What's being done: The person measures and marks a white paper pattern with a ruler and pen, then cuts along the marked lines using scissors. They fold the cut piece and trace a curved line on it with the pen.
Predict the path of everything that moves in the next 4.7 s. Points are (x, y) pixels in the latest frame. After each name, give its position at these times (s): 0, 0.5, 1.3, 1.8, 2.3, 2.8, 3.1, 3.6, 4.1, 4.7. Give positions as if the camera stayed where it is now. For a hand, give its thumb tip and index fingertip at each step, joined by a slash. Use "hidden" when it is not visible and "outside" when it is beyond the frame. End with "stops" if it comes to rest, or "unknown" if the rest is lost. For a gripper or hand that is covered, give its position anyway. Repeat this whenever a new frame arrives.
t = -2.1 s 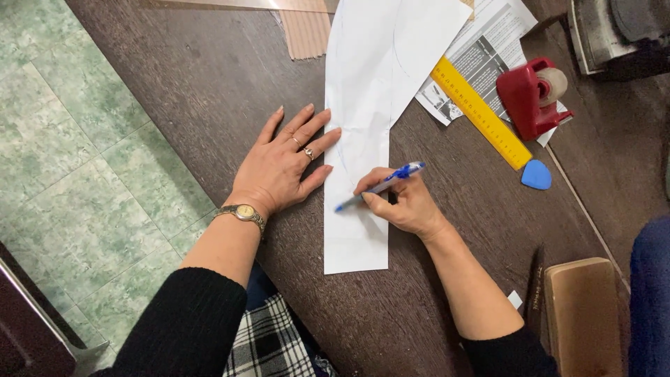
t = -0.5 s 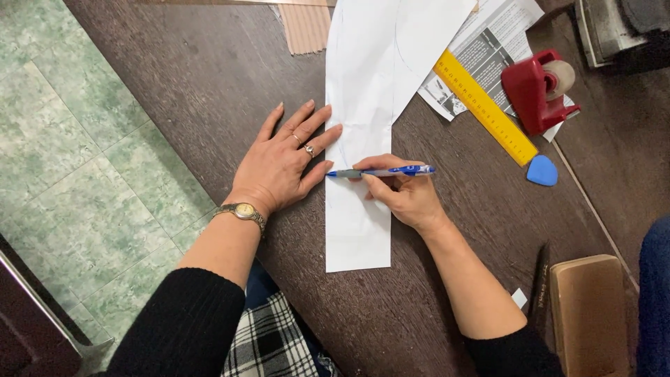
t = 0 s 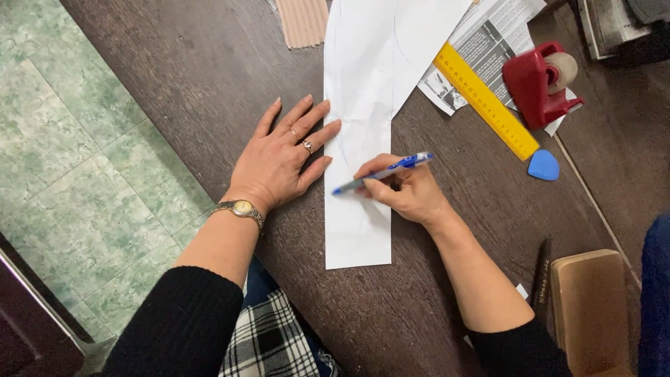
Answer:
blue ballpoint pen: (383, 174) (383, 179) (385, 184) (392, 189) (399, 188) (397, 187) (402, 189) stops
right hand: (364, 182)/(357, 175) (368, 189)/(362, 188) (371, 200)/(369, 202) (375, 203)/(371, 205) (382, 206)/(378, 206) (377, 205)/(375, 205) (387, 209)/(385, 211) (380, 209)/(379, 211) (388, 212)/(390, 214) (375, 205)/(376, 208)

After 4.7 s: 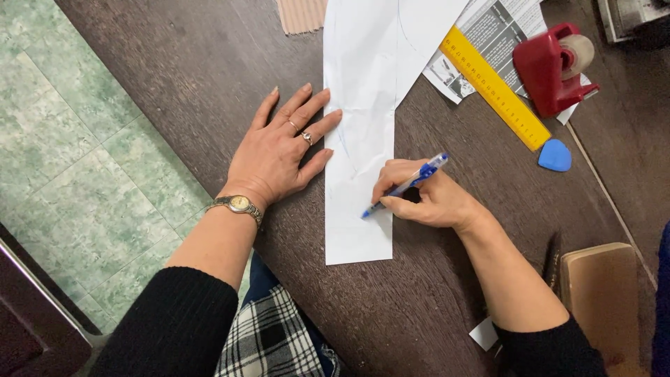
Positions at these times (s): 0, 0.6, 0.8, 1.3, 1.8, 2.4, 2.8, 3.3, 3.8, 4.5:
blue ballpoint pen: (405, 185) (397, 175) (386, 161) (383, 163) (382, 160) (384, 166) (385, 165) (385, 169) (406, 173) (504, 178)
white paper pattern: (364, 104) (364, 104) (364, 104) (364, 104) (364, 104) (364, 104) (364, 104) (364, 104) (364, 104) (348, 74)
right hand: (377, 200)/(379, 203) (365, 181)/(357, 175) (362, 162)/(352, 154) (358, 161)/(350, 156) (359, 161)/(349, 155) (358, 169)/(349, 163) (358, 170)/(350, 165) (361, 176)/(354, 173) (384, 178)/(386, 197) (504, 195)/(514, 179)

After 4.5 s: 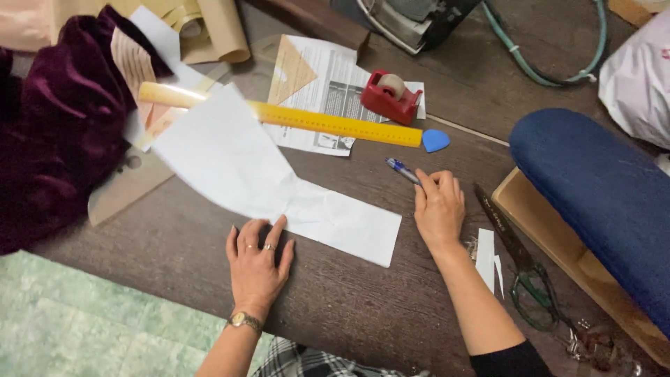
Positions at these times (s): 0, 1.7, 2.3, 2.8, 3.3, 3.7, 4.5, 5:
right hand: (419, 189)/(418, 175) (421, 235)/(424, 250) (423, 234)/(426, 249) (424, 234)/(425, 249) (420, 234)/(422, 256) (410, 238)/(414, 240) (391, 236)/(394, 242) (392, 238)/(389, 232)

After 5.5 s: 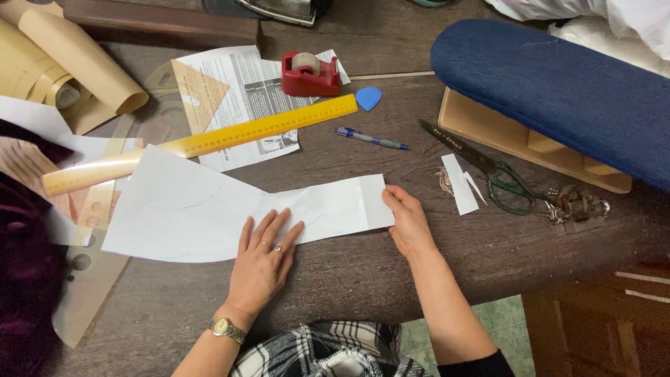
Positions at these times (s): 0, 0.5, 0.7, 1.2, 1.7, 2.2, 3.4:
white paper pattern: (243, 214) (242, 213) (242, 213) (261, 208) stops
left hand: (293, 248)/(302, 223) (293, 247)/(304, 224) (292, 248)/(304, 224) (280, 247)/(275, 218) (280, 254)/(278, 228) (280, 252)/(283, 230) (213, 147)/(214, 132)
right hand: (384, 192)/(379, 191) (377, 193)/(373, 186) (375, 194)/(372, 189) (399, 199)/(400, 196) (397, 203)/(397, 198) (393, 205)/(401, 195) (396, 195)/(398, 197)

